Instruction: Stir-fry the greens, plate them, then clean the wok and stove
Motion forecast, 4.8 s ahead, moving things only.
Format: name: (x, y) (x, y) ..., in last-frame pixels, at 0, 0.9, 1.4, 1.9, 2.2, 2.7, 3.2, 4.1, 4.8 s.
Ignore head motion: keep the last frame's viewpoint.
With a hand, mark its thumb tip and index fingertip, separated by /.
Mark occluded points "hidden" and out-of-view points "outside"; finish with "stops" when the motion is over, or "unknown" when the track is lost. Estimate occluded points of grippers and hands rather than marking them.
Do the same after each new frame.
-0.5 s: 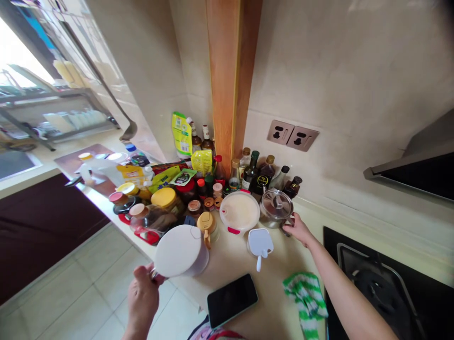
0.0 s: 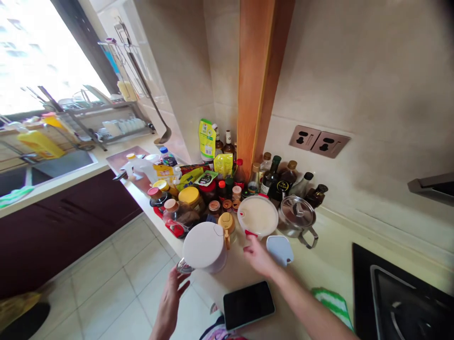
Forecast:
small white seasoning jar with spoon: (279, 251) (279, 251) (279, 251) (278, 251) (266, 252) (250, 252) stops
black smartphone: (248, 305) (248, 305) (248, 305) (248, 305) (248, 305) (253, 305) (235, 308) outside outside
green and white striped cloth: (332, 305) (332, 305) (332, 305) (332, 305) (332, 305) (325, 307) (307, 297) hidden outside
left hand: (172, 269)/(184, 264) (227, 284)/(230, 285) (249, 246)/(246, 236) (245, 259)/(241, 248) (219, 298)/(221, 290) outside/(247, 291) (228, 326)/(228, 291) outside/(315, 324) outside
right hand: (247, 249)/(246, 236) (265, 202)/(268, 202) (268, 208)/(269, 207) (289, 271)/(287, 255) (276, 275)/(273, 258) (315, 302)/(321, 294) (278, 281)/(278, 266) outside outside

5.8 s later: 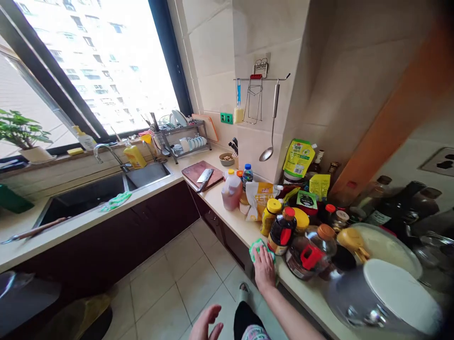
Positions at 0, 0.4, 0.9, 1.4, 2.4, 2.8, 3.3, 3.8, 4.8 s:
green and white striped cloth: (261, 250) (228, 212) (232, 204) (217, 185) (207, 189) (210, 178) (185, 183) (155, 190) (116, 166)
translucent plastic jug with yellow cap: (232, 190) (232, 187) (210, 200) (194, 190) (242, 204) (242, 204) (242, 204) (242, 204) hidden
right hand: (260, 258)/(253, 246) (232, 229)/(226, 219) (232, 220)/(229, 211) (218, 197)/(222, 192) (212, 200)/(212, 197) (217, 184)/(219, 183) unknown

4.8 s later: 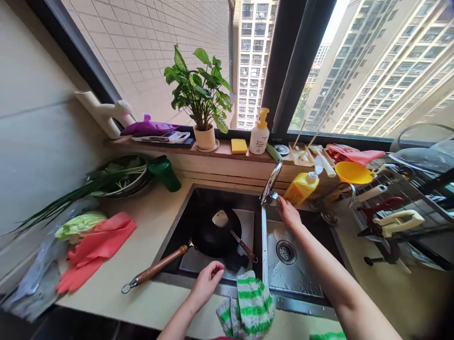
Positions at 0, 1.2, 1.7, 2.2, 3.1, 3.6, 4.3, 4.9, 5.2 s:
black wok with wooden handle: (216, 231) (215, 228) (217, 225) (208, 226) (227, 226) (226, 224) (226, 227) (224, 225) (223, 225)
metal spatula with wooden handle: (233, 234) hidden (254, 249) (254, 244) (253, 235) (244, 238) (240, 230) (223, 240) (229, 231)
left hand: (227, 270)/(224, 271) (164, 267)/(165, 262) (174, 254)/(177, 250) (152, 246)/(163, 241) (201, 245)/(208, 242) (257, 210)/(257, 214) (180, 258)/(184, 252) stops

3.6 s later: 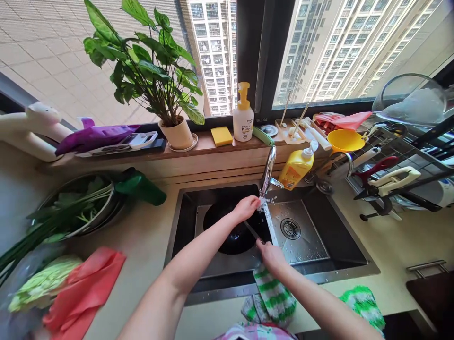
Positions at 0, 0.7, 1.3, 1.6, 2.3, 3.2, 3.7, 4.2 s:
metal spatula with wooden handle: (251, 231) (241, 224) (222, 242) (226, 231) hidden (242, 221) (249, 252) hidden
left hand: (259, 202)/(260, 206) (189, 274)/(192, 266) stops
right hand: (270, 252)/(259, 243) (250, 246)/(246, 235) (238, 258)/(236, 249) (239, 250)/(237, 242) (278, 202)/(275, 206) (260, 237)/(258, 233) (273, 278)/(269, 266) unknown

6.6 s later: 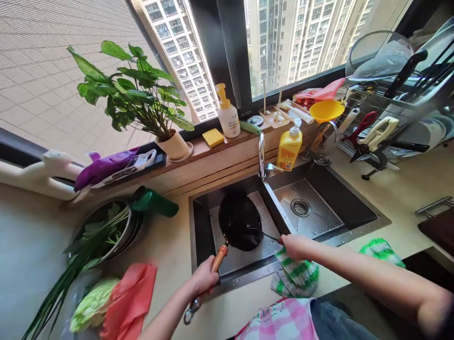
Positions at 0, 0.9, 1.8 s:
black wok with wooden handle: (240, 222) (236, 243) (246, 217)
left hand: (219, 278)/(220, 266) outside/(210, 311) (220, 273)/(226, 262)

